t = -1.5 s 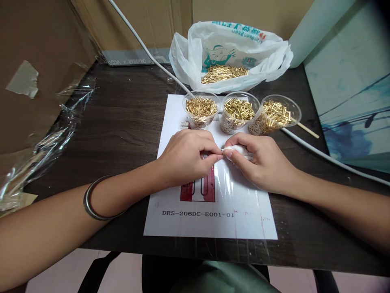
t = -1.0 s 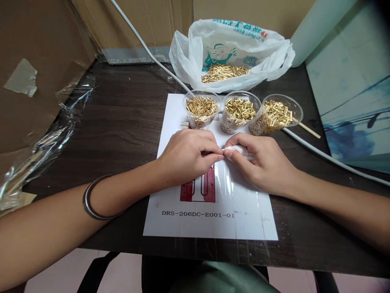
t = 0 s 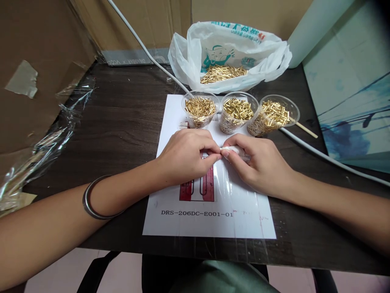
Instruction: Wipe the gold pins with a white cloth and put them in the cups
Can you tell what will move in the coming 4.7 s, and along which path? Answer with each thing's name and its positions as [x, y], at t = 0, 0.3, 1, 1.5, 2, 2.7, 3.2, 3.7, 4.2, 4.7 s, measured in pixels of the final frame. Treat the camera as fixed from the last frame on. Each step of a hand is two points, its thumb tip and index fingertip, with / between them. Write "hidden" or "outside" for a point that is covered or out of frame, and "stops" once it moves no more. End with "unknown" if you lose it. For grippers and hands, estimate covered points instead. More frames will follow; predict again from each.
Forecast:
white cloth: [233, 151] [235, 149] [233, 153] [233, 154] [232, 153] [231, 153] [230, 154] [242, 144] [242, 146] [319, 89]
gold pin: [221, 151] [222, 148] [225, 144] [224, 146] [224, 146] [223, 146] [223, 146] [223, 142] [224, 141] [278, 94]
left hand: [219, 155]/[220, 156] [219, 153]/[219, 154] [221, 150]/[220, 150] [220, 153]/[216, 158] [219, 152]/[217, 160] [219, 153]/[213, 163] [219, 152]/[215, 162] [219, 148]/[221, 154] [220, 146]/[232, 138] [224, 148]/[223, 147]
right hand: [226, 154]/[225, 154] [227, 151]/[226, 150] [230, 144]/[233, 155] [229, 146]/[232, 156] [228, 147]/[233, 156] [227, 148]/[234, 157] [228, 148]/[232, 157] [230, 147]/[226, 142] [230, 148]/[227, 146] [284, 104]/[283, 100]

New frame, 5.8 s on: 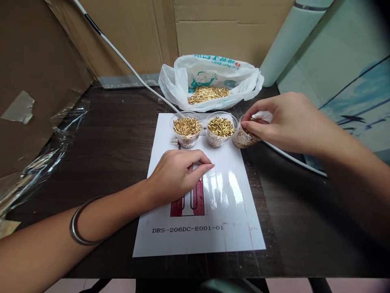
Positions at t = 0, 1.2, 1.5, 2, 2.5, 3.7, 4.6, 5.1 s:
white cloth: [262, 116] [238, 162] [238, 159] [238, 154] [234, 157] [232, 158] stops
left hand: [211, 167]/[208, 168] [207, 158]/[204, 161] [209, 158]/[208, 157] [209, 158]/[211, 155] [209, 165]/[213, 163] [210, 167]/[214, 168] [210, 167]/[216, 165] [210, 166]/[212, 171]
right hand: [246, 125]/[247, 123] [221, 161]/[212, 156] [222, 159]/[215, 153] [222, 156]/[219, 148] [219, 160]/[216, 153] [218, 162]/[214, 158] [218, 163]/[213, 158] [224, 167]/[213, 151]

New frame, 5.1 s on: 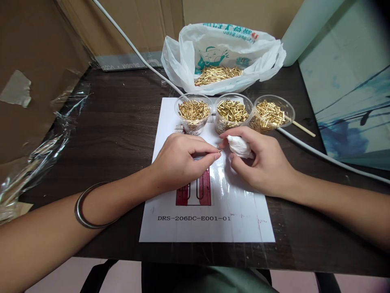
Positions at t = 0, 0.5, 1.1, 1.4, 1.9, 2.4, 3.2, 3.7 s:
white cloth: [239, 146] [232, 146] [224, 148] [229, 144] [225, 148] [223, 148] [222, 147] hidden
right hand: [233, 156]/[221, 138] [231, 151]/[216, 145] [229, 150]/[215, 137] [228, 148]/[223, 142] [228, 148]/[225, 160] [226, 149]/[218, 153] [222, 155]/[230, 160] [222, 154]/[228, 161]

